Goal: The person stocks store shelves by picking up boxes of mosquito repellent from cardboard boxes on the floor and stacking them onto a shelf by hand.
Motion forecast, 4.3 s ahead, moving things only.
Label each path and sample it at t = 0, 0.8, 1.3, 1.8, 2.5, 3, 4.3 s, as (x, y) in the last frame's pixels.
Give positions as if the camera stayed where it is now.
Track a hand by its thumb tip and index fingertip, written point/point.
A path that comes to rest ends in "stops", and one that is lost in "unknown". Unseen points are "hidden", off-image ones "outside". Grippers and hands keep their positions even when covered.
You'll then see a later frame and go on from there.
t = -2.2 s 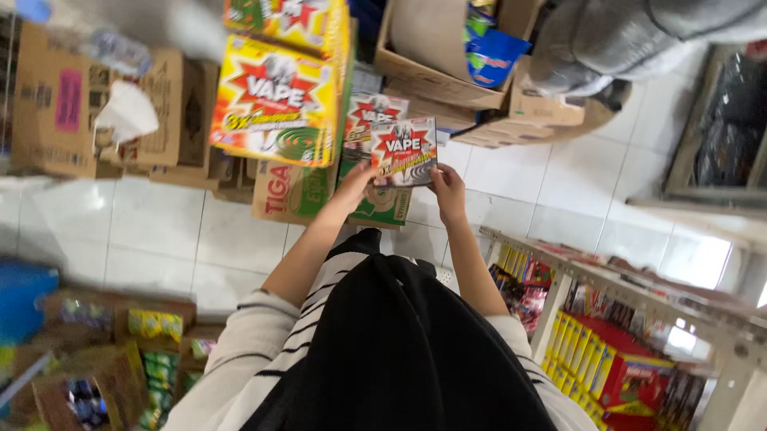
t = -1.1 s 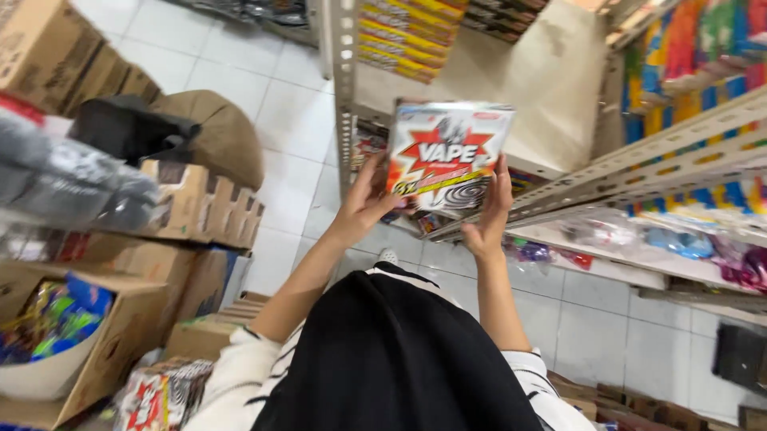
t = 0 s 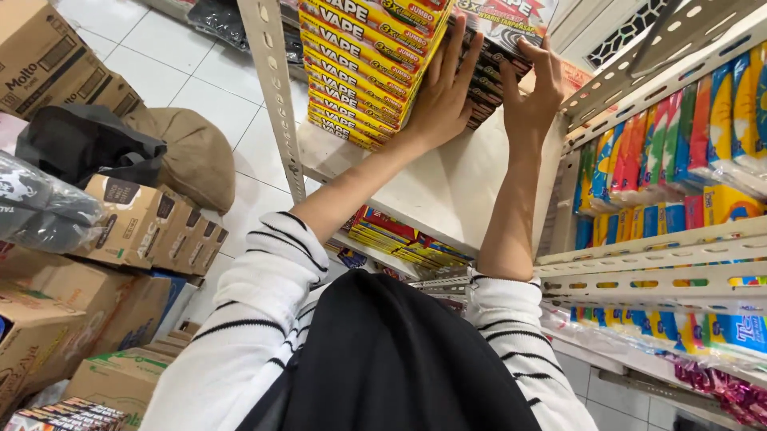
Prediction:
white and red VAPE mosquito coil boxes: (506, 17) (516, 36) (507, 30) (498, 23) hidden hidden hidden
white and red VAPE mosquito coil boxes: (34, 424) (34, 424) (34, 424) (34, 424) (34, 424) outside (295, 377)
left hand: (468, 98)/(478, 36) (461, 92)/(475, 38) (462, 93)/(477, 40) (440, 202)/(454, 166) outside outside outside/(237, 410)
right hand: (504, 63)/(522, 43) (472, 115)/(530, 61) (481, 112)/(536, 57) (509, 113)/(576, 88) outside outside/(61, 430) (304, 427)/(335, 388)

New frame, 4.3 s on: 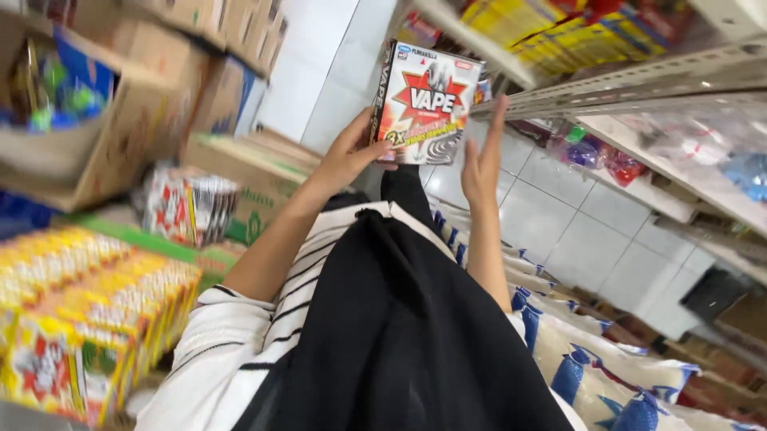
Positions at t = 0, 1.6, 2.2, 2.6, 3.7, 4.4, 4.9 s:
white and red VAPE mosquito coil boxes: (171, 207) (171, 207) (171, 207) (171, 207) (124, 250) (116, 179) (27, 150)
left hand: (389, 140)/(392, 104) outside (340, 132)/(340, 99) (204, 251)/(177, 244) (135, 267)/(126, 279) (142, 211)/(138, 202) (109, 176)/(91, 164)
right hand: (460, 130)/(497, 93) outside (412, 59)/(410, 39) (196, 205)/(181, 202) (135, 242)/(134, 231) (138, 162)/(132, 161) (16, 169)/outside

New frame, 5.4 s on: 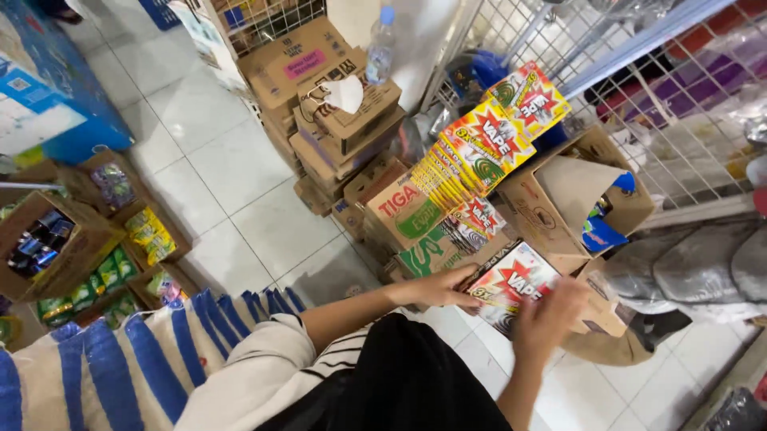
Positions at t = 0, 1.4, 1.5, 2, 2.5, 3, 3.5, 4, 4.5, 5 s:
white and red VAPE mosquito coil boxes: (515, 285) outside outside outside outside outside hidden hidden hidden hidden
white and red VAPE mosquito coil boxes: (477, 220) (477, 220) (477, 220) (477, 220) (477, 220) (477, 220) (477, 220) (477, 220) (477, 220) (426, 112)
left hand: (478, 302)/(489, 282) outside outside outside outside outside (518, 383)/(536, 385) (408, 224)/(416, 216) (418, 202)/(425, 193) (406, 149)/(400, 127)
right hand: (524, 297)/(569, 282) outside outside outside outside outside (560, 415)/(580, 422) (456, 231)/(467, 217) (440, 200)/(444, 190) (424, 159)/(431, 151)

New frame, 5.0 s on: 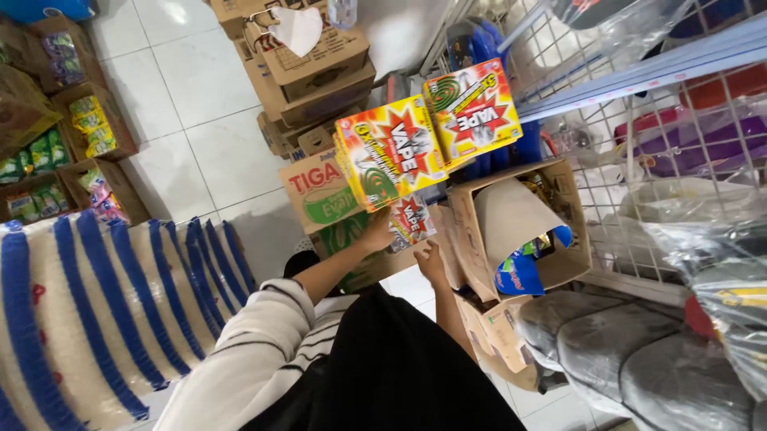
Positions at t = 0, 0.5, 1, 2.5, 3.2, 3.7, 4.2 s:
white and red VAPE mosquito coil boxes: (410, 221) (408, 200) (426, 240) outside outside outside hidden
left hand: (395, 230)/(394, 200) (393, 211)/(380, 185) (405, 245)/(402, 228) outside outside outside outside
right hand: (413, 247)/(427, 234) (410, 220)/(413, 220) (443, 258)/(439, 253) outside outside outside outside

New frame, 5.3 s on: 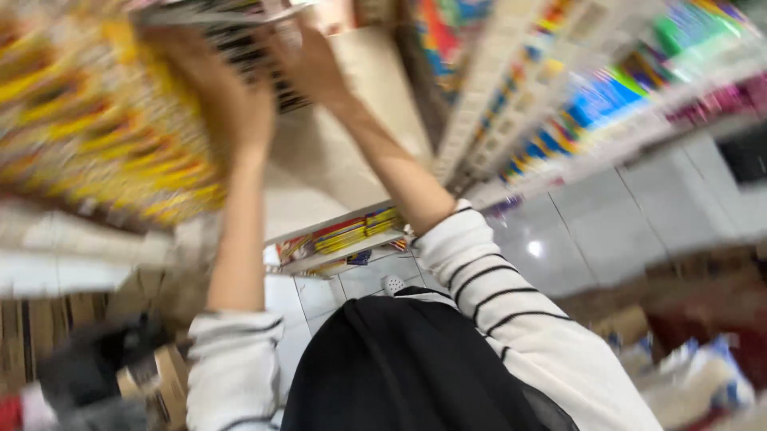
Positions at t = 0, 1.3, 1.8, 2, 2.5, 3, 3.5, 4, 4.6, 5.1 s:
left hand: (254, 74)/(179, 30) (562, 238)/(564, 229) (628, 250)/(618, 235) (624, 261)/(612, 249) (556, 305)/(557, 295) outside outside outside outside outside
right hand: (262, 34)/outside (677, 245)/(656, 221) (690, 256)/(657, 226) (678, 264)/(640, 244) (614, 304)/(576, 292) outside outside outside outside outside

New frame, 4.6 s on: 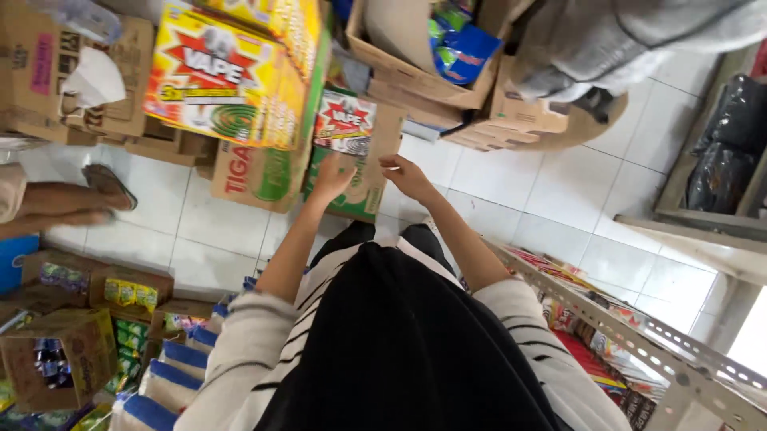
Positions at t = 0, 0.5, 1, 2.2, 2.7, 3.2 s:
white and red VAPE mosquito coil boxes: (345, 122) (385, 140) (399, 177) (379, 219) (387, 228) (396, 236)
left hand: (357, 167)/(345, 145) (384, 161)/(366, 145) (390, 174)/(389, 180) (373, 241)/(364, 219) (372, 248)/(368, 219) (362, 258)/(367, 230)
right hand: (384, 172)/(381, 158) (399, 171)/(408, 161) (414, 195)/(414, 187) (339, 276)/(327, 239) (342, 273)/(337, 235) (444, 247)/(456, 216)

